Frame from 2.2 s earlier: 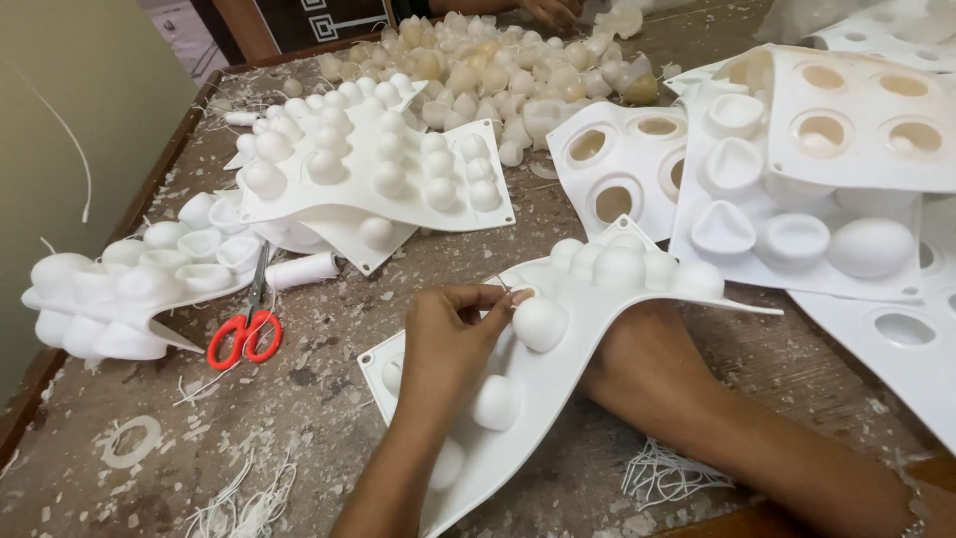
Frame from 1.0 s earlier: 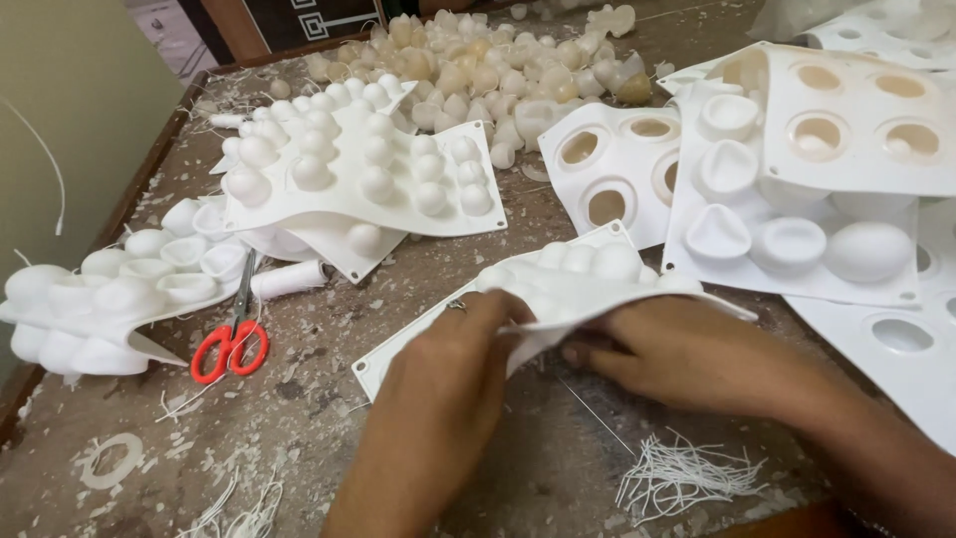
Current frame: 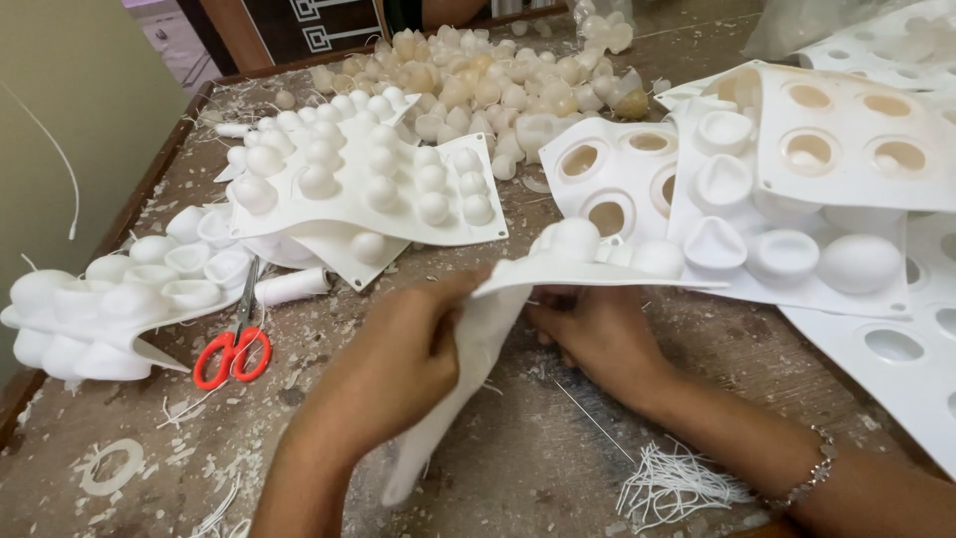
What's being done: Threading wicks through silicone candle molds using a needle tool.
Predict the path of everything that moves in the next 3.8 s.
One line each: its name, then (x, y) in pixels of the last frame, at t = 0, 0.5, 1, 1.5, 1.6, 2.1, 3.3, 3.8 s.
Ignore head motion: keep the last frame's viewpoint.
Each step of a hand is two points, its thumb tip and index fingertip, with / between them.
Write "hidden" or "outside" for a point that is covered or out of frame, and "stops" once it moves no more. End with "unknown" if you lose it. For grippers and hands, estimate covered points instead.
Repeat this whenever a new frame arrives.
white silicone mold with fifteen round domes: (523, 291) (521, 329) (516, 340) (517, 344) (516, 345) (508, 348) (506, 341) (501, 336)
long thin metal needle: (593, 420) (593, 420) (593, 420) (593, 420) (593, 420) (564, 418) hidden hidden
left hand: (443, 332)/(490, 270) (493, 308)/(473, 260) (497, 330)/(487, 292) (495, 331)/(489, 297) (497, 333)/(488, 296) (486, 328)/(483, 292) (519, 354)/(522, 292) (577, 387)/(596, 345)
right hand: (530, 314)/(537, 307) (538, 331)/(537, 303) (560, 347)/(560, 329) (570, 376)/(580, 362) (575, 381)/(585, 369) (581, 446)/(600, 441) (653, 466)/(666, 455) (665, 293)/(668, 294)

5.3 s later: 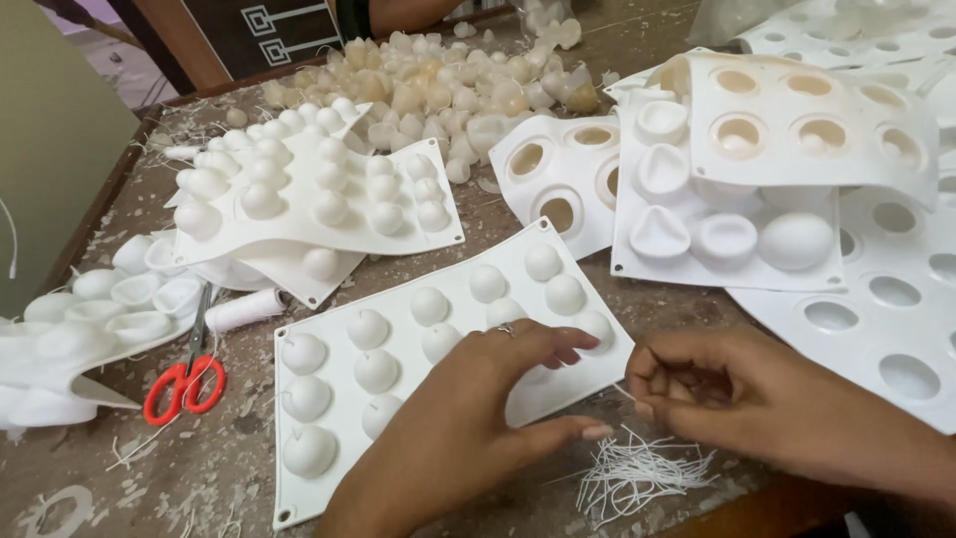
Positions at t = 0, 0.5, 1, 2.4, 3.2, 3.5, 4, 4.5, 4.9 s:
long thin metal needle: (626, 393) (592, 440) (561, 482) hidden (572, 386) (580, 365) (583, 368) (585, 359) (577, 356)
short white wick: hidden hidden hidden (605, 419) (619, 389) (611, 389) (622, 394) (588, 375) (603, 370)
left hand: (597, 434)/(583, 359) (578, 473)/(575, 444) (519, 405)/(523, 394) (564, 351)/(573, 386) (617, 457)/(577, 426) (592, 409)/(579, 405) (572, 386)/(568, 385) (576, 380)/(564, 387) (598, 379)/(566, 405)
right hand: (658, 421)/(650, 406) (811, 459)/(824, 470) (593, 488)/(594, 463) (621, 421)/(621, 402) (656, 387)/(646, 376) (643, 390)/(641, 377) (639, 408)/(617, 372) (610, 393)/(601, 375) (613, 396)/(608, 382)

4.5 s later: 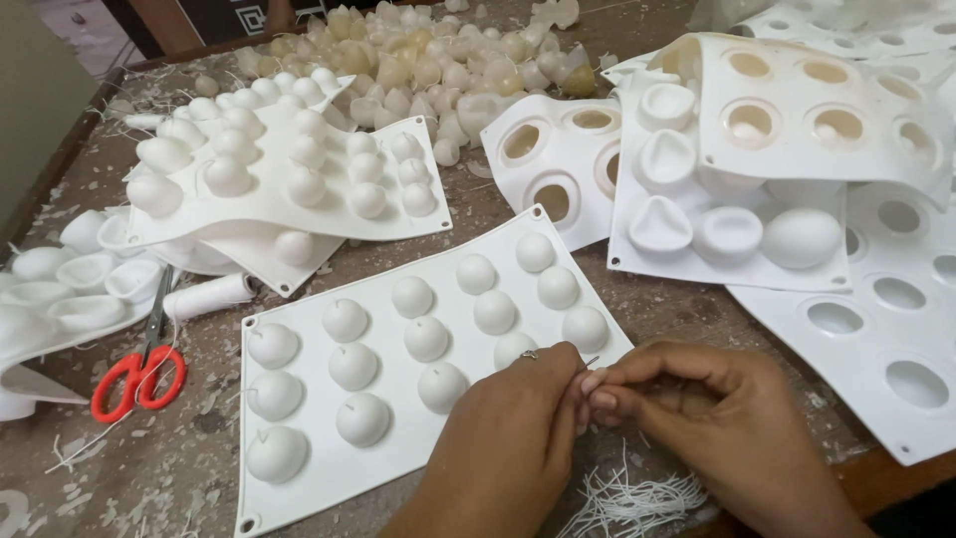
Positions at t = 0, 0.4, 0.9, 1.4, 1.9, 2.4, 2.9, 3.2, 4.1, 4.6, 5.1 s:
long thin metal needle: (589, 365) (580, 363) (581, 348) (606, 350) (611, 359) (610, 362) (616, 371) hidden hidden hidden (479, 223)
short white wick: (592, 383) (608, 377) (628, 370) (621, 345) (627, 355) (628, 357) (632, 371) (635, 378) (611, 367) (601, 380) (500, 308)
left hand: (579, 389)/(565, 395) (607, 391)/(569, 417) (591, 383)/(615, 411) (603, 383)/(643, 399) (596, 402)/(628, 408) (590, 405)/(618, 416) (589, 419)/(622, 402) (591, 425)/(604, 415) (567, 439)/(589, 398) (568, 429)/(590, 414) (369, 286)/(376, 250)
right hand: (615, 402)/(605, 382) (618, 406)/(613, 390) (644, 381)/(634, 371) (640, 360)/(634, 346) (644, 364)/(638, 351) (645, 367)/(639, 352) (647, 378)/(637, 361) (646, 378)/(639, 354) (622, 376)/(625, 370) (630, 387)/(620, 357) (526, 145)/(523, 159)

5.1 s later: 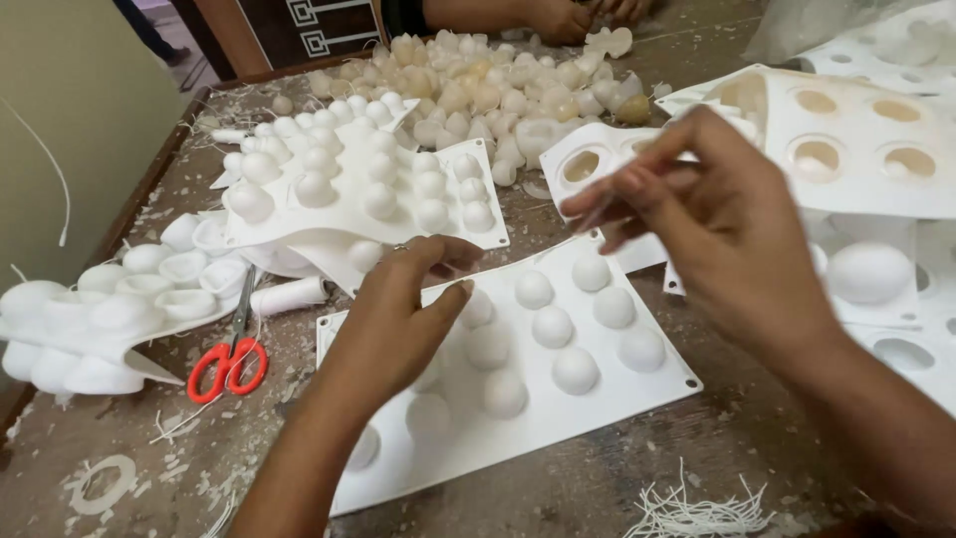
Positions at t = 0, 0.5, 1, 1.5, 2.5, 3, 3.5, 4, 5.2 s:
white silicone mold with fifteen round domes: (490, 351) (496, 351) (499, 352) (504, 353) (502, 356) (508, 350) (504, 354) (502, 333) (519, 383)
long thin metal needle: (580, 235) (483, 271) (484, 285) (491, 284) (488, 290) (503, 304) (522, 321) (542, 339) hidden
short white wick: (586, 316) (501, 251) (495, 270) (503, 265) hidden hidden hidden hidden hidden
left hand: (465, 287)/(469, 255) (491, 321)/(473, 292) (497, 318)/(482, 292) (495, 322)/(473, 289) (498, 313)/(487, 289) (499, 306)/(483, 276) (472, 267)/(460, 265) (517, 324)/(526, 274) (555, 453)/(579, 400)
right hand: (632, 166)/(626, 179) (500, 225)/(508, 221) (496, 256)/(498, 244) (503, 253)/(508, 246) (487, 279)/(496, 265) (492, 289)/(494, 263) (497, 314)/(505, 301) (535, 210)/(534, 231) (610, 422)/(598, 423)

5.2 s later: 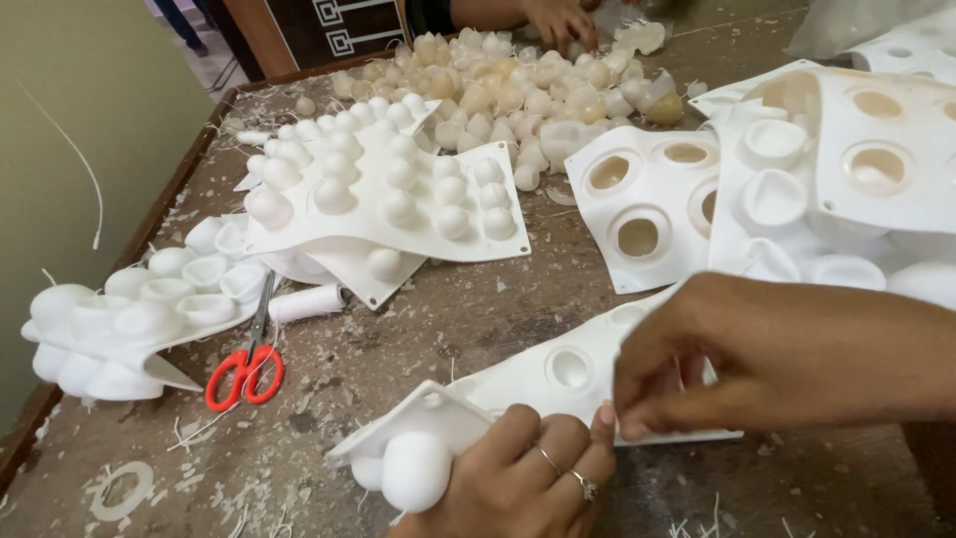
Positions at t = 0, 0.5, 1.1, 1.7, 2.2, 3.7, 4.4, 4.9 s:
white silicone mold with fifteen round domes: (530, 396) (525, 397) (529, 383) (531, 376) (530, 377) (523, 337) stops
long thin metal needle: hidden hidden hidden hidden (545, 307) hidden (608, 370) (685, 415)
bunch of cut white wicks: (710, 531) (710, 531) (710, 531) (710, 531) (710, 531) (710, 531) (710, 531) (690, 537)
short white wick: hidden hidden hidden hidden hidden hidden (714, 486) (700, 436)
left hand: (570, 475)/(596, 418) (589, 477)/(606, 428) (567, 368)/(570, 355) (558, 348)/(551, 341) (553, 350)/(549, 340) (695, 517)/(679, 465) (597, 400)/(620, 410) (721, 474)/(723, 456)
right hand: (630, 445)/(616, 443) (573, 383)/(583, 365) (562, 347)/(560, 331) (545, 315)/(560, 312) (548, 300)/(558, 299) (761, 496)/(727, 463) (708, 472)/(705, 462) (744, 426)/(726, 381)

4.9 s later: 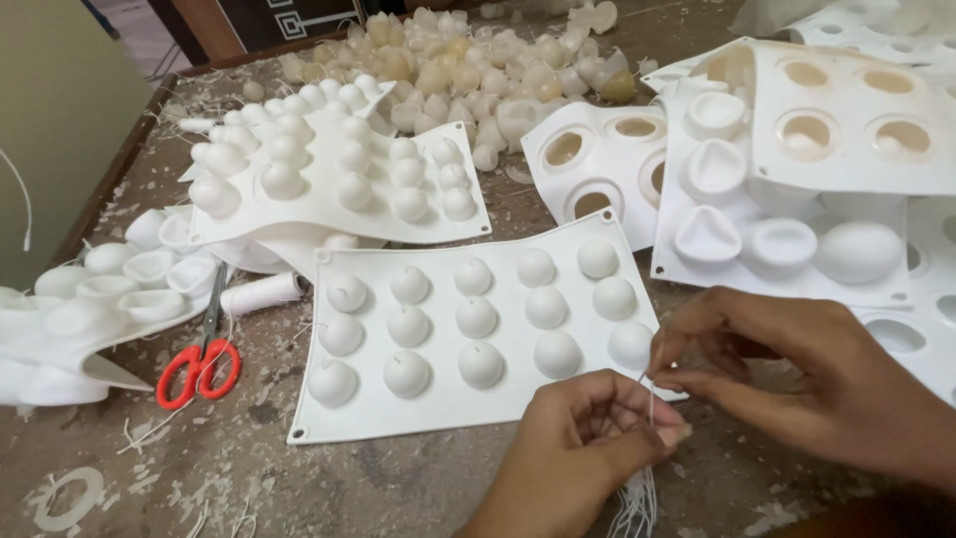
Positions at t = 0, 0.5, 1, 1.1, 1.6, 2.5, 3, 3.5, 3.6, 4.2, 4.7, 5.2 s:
long thin metal needle: (633, 386) (625, 361) (652, 392) (647, 384) (626, 390) (650, 370) (661, 393) (666, 384) (667, 383) (627, 385) (622, 379) (634, 400)
bunch of cut white wicks: (635, 501) (640, 495) (615, 501) (612, 499) (618, 487) (620, 486) hidden hidden hidden hidden (592, 519) hidden
short white wick: (651, 407) (674, 372) (683, 385) (688, 389) (653, 405) (672, 378) (679, 392) (686, 388) (685, 388) (691, 396) (675, 421) (649, 409)
left hand: (668, 440)/(670, 424) (682, 469)/(651, 404) (668, 437)/(665, 431) (662, 425)/(660, 424) (638, 407)/(628, 417) (631, 397)/(642, 394) (661, 418)/(669, 424) (668, 407)/(679, 438) (670, 406)/(684, 436) (682, 438)/(679, 422) (655, 410)/(653, 437) (639, 408)/(621, 446)
right hand: (691, 395)/(674, 352) (745, 353)/(737, 300) (738, 367)/(724, 316) (730, 373)/(713, 321) (677, 430)/(658, 400) (695, 396)/(690, 373) (701, 398)/(691, 379) (709, 394)/(701, 378) (704, 396)/(697, 379) (713, 359)/(667, 344) (654, 445)/(643, 353) (673, 433)/(663, 413)

